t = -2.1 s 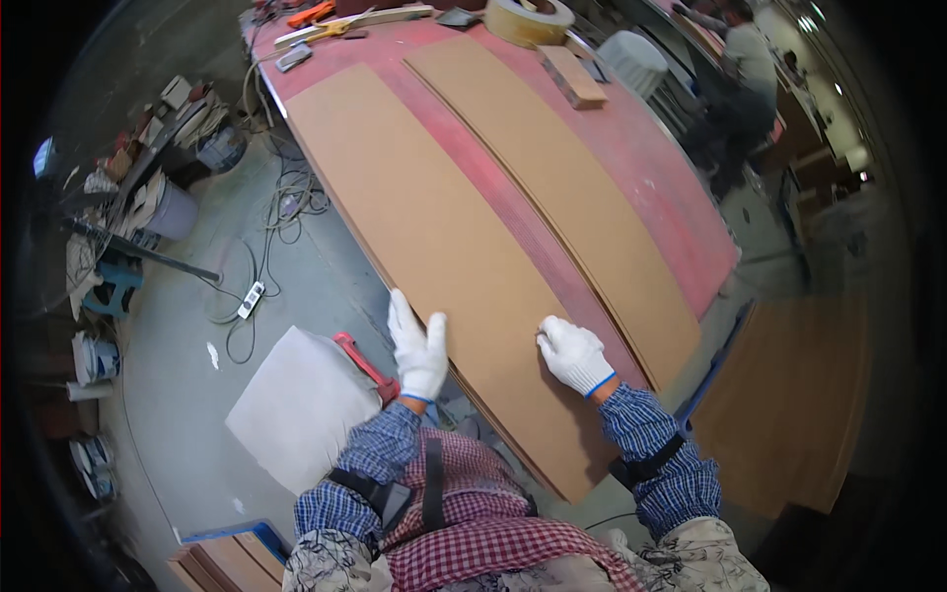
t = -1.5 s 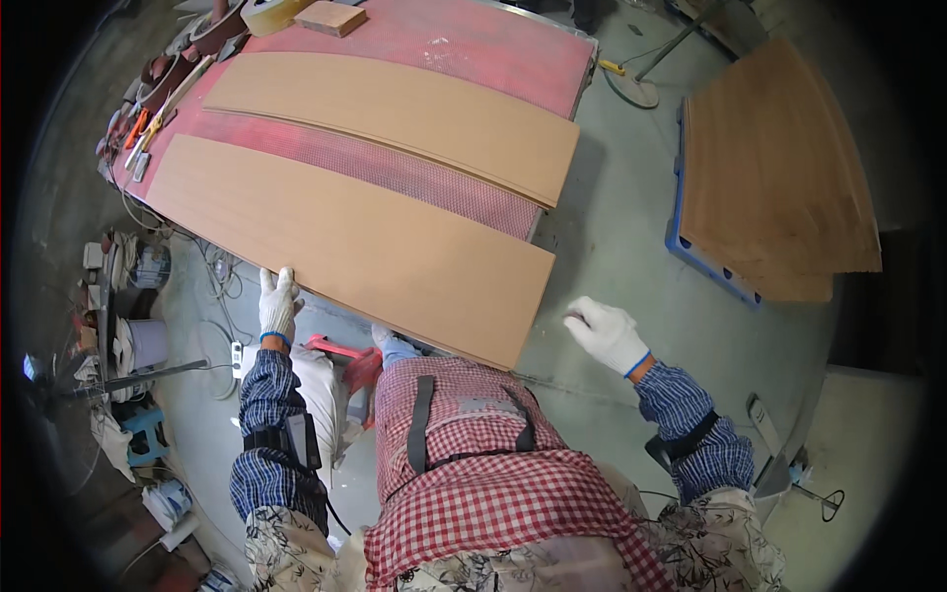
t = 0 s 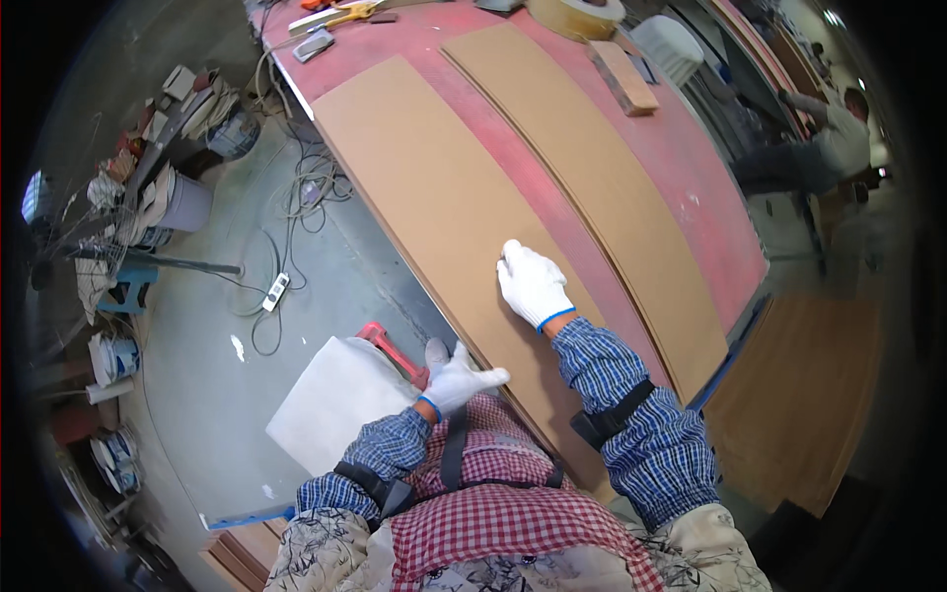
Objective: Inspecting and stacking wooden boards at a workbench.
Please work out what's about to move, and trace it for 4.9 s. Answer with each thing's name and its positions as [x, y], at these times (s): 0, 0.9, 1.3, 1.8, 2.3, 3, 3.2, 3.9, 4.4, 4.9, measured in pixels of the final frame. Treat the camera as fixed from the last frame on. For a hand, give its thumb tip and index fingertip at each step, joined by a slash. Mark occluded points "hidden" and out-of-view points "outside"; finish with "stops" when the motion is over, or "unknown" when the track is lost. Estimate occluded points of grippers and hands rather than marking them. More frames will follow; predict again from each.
long tan wooden board: [459, 229] [480, 208] [480, 208] [475, 250] [481, 273] [479, 276] [485, 277] [455, 232] [466, 227] [466, 227]
small piece of sandpaper: hidden hidden [422, 137] [576, 361] hidden hidden hidden hidden hidden hidden
left hand: [503, 374]/[475, 341] [526, 378]/[475, 349] [519, 372]/[473, 343] [495, 347]/[481, 330] [456, 316]/[448, 312] [455, 312]/[445, 306] [464, 325]/[456, 321] [506, 376]/[487, 359] [520, 401]/[484, 370] [526, 411]/[487, 381]
right hand: [500, 265]/[511, 262] [370, 71]/[380, 67] [424, 139]/[435, 135] [578, 368]/[585, 366] [628, 478]/[631, 476] [605, 452]/[610, 450] [596, 441]/[601, 439] [501, 302]/[513, 298] [393, 145]/[404, 141] [352, 79]/[361, 74]

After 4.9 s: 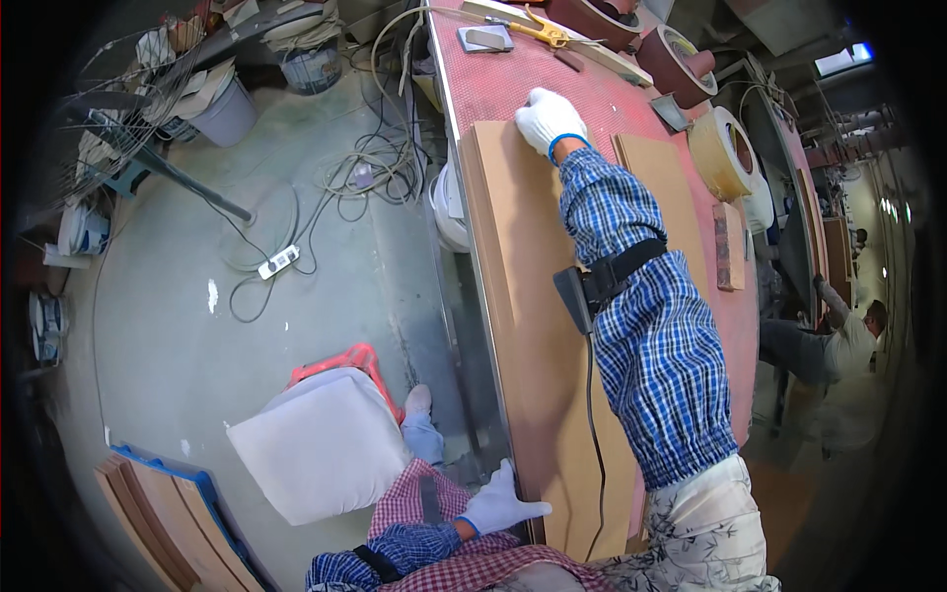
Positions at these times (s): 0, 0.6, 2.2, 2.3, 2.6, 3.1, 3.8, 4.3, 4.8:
long tan wooden board: [539, 303] [539, 303] [526, 367] [533, 368] [549, 370] [545, 326] [545, 326] [545, 326] [552, 359]
left hand: [548, 507]/[507, 462] [533, 479]/[503, 444] [507, 430]/[489, 414] [511, 439]/[489, 417] [535, 488]/[505, 459] [541, 521]/[515, 485] [561, 547]/[522, 507] [560, 542]/[517, 500] [544, 501]/[521, 473]
right hand: [526, 111]/[530, 107] [569, 384]/[574, 379] [556, 580]/[561, 579] [558, 574]/[563, 574] [561, 534]/[568, 532] [562, 429]/[571, 425] [542, 152]/[545, 150] [546, 178]/[549, 174] [573, 526]/[579, 520]

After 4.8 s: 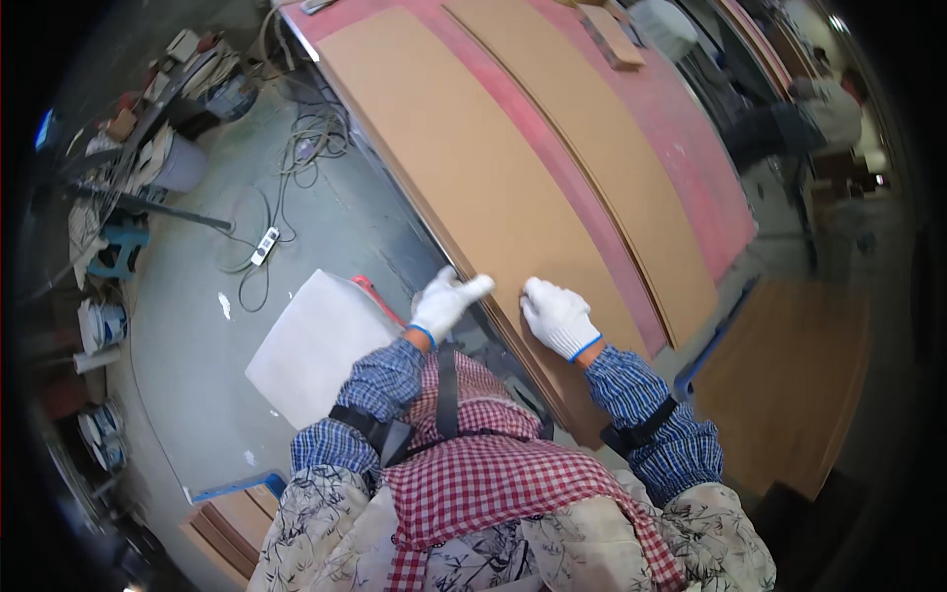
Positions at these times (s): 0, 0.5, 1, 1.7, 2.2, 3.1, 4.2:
long tan wooden board: [471, 185] [483, 211] [480, 213] [481, 215] [480, 217] [469, 178] [511, 193]
left hand: [488, 284]/[470, 277] [441, 235]/[424, 253] [459, 256]/[448, 266] [465, 269]/[458, 279] [463, 263]/[457, 272] [489, 290]/[485, 307] [516, 293]/[517, 292]
right hand: [529, 303]/[536, 299] [601, 453]/[605, 453] [595, 428]/[596, 422] [571, 397]/[578, 396] [603, 449]/[606, 448] [616, 346]/[623, 339] [636, 428]/[632, 425]

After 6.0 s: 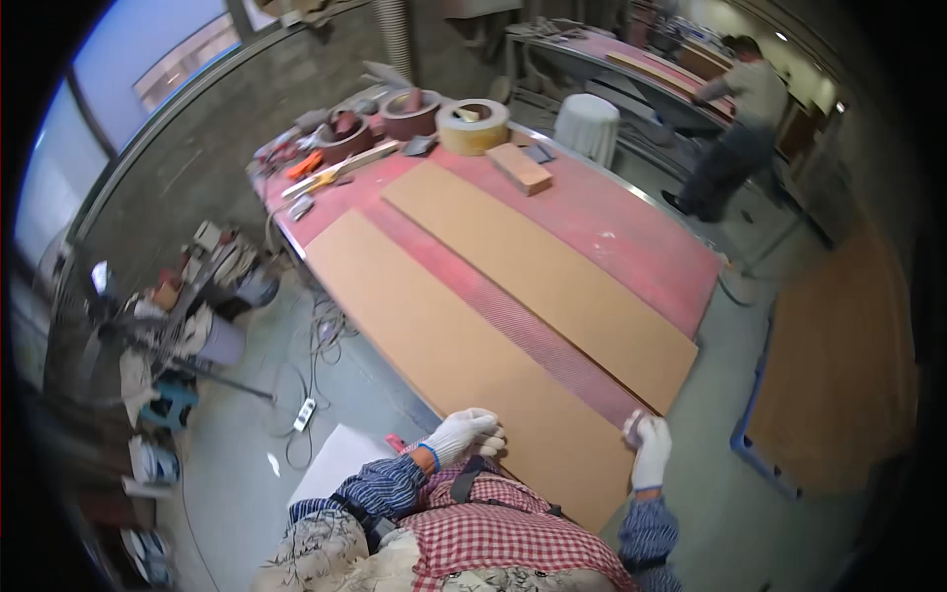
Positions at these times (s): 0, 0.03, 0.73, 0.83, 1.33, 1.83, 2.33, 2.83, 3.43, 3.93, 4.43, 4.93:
small piece of sandpaper: [633, 431] [627, 438] [598, 478] [598, 479] hidden hidden hidden hidden hidden hidden hidden hidden
left hand: [496, 420]/[501, 425] [498, 428]/[502, 431] [513, 480]/[517, 480] [512, 472]/[516, 473] [444, 307]/[447, 290] [433, 298]/[434, 273] stops
right hand: [645, 420]/[641, 419] [637, 430]/[633, 429] [608, 469]/[603, 474] [609, 468]/[604, 473] [638, 476]/[633, 472] [632, 488]/[639, 492] stops

